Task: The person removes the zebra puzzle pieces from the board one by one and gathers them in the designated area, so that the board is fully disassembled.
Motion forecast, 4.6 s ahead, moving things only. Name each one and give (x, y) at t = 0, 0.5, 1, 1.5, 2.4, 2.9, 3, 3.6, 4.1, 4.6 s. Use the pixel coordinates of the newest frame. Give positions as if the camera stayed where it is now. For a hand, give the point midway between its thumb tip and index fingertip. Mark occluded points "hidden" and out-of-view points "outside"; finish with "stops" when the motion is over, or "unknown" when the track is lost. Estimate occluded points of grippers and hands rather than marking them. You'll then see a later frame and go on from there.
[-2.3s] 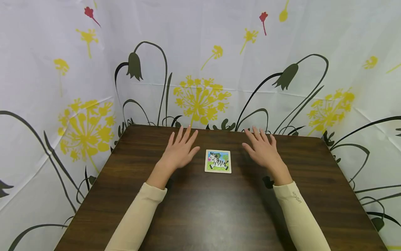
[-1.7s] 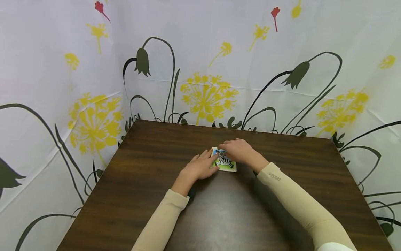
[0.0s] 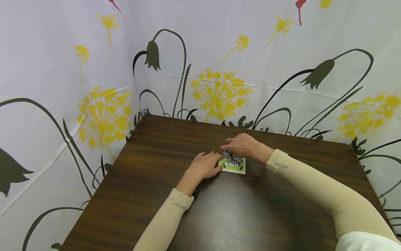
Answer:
blue corner puzzle piece with zebra's face: (224, 153) (227, 150) (226, 151) (226, 151) (249, 147) (253, 151) (253, 151) hidden hidden hidden
right hand: (219, 152) (217, 150) (216, 152) (216, 152) (240, 147) (244, 152) (244, 151) (221, 153) stops

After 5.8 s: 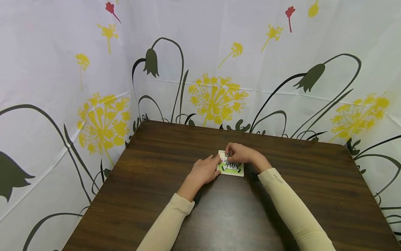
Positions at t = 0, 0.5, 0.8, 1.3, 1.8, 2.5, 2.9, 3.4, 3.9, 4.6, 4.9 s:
blue edge puzzle piece with zebra's mane: (229, 155) (231, 152) (231, 152) (251, 151) (261, 155) stops
right hand: (219, 156) (222, 152) (221, 152) (241, 149) (250, 149) (252, 155) (251, 155) (232, 157) (226, 159) (226, 158) (229, 155)

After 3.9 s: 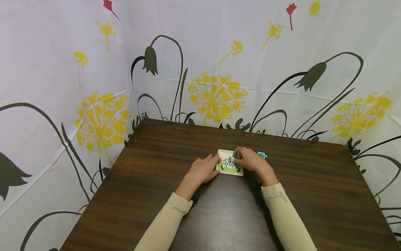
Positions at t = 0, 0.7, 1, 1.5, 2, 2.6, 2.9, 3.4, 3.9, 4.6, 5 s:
blue and green corner puzzle piece: (237, 156) (237, 155) (239, 154) (256, 146) (271, 152) (271, 155) stops
right hand: (226, 159) (226, 158) (228, 154) (246, 147) (261, 152) (261, 156) (260, 152) (225, 158) (217, 160) stops

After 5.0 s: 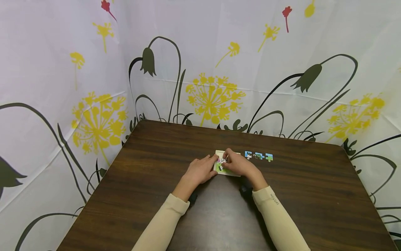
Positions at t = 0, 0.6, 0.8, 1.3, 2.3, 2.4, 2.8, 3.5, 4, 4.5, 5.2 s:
edge puzzle piece with pink patch: (222, 160) (222, 160) (222, 160) (225, 158) (248, 163) (248, 163) (249, 163) (248, 163) hidden hidden hidden
right hand: (215, 161) (214, 161) (215, 161) (220, 158) (243, 161) (243, 161) (242, 164) (241, 159) (223, 162) (220, 162) (219, 161)

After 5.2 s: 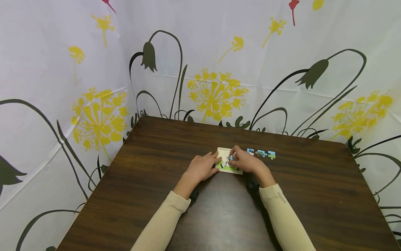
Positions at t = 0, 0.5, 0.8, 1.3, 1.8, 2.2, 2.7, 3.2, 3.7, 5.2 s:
black and white striped puzzle piece: (229, 160) (229, 160) (229, 159) (229, 159) (229, 159) (231, 158) (247, 151) (260, 154) (263, 162) hidden
right hand: (221, 158) (221, 158) (221, 157) (221, 158) (223, 157) (225, 155) (242, 149) (254, 151) (257, 160) (226, 161)

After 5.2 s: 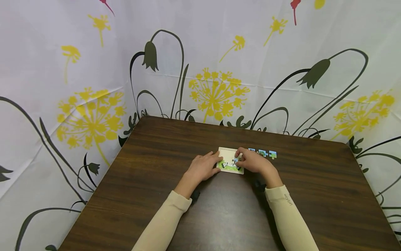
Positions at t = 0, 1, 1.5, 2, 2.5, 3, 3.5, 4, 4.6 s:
blue and green puzzle piece with zebra's rump: (237, 160) (237, 160) (248, 156) (268, 161) (273, 163) stops
right hand: (227, 161) (228, 159) (239, 158) (259, 161) (265, 163) (264, 163) (254, 152) (222, 161) (215, 160)

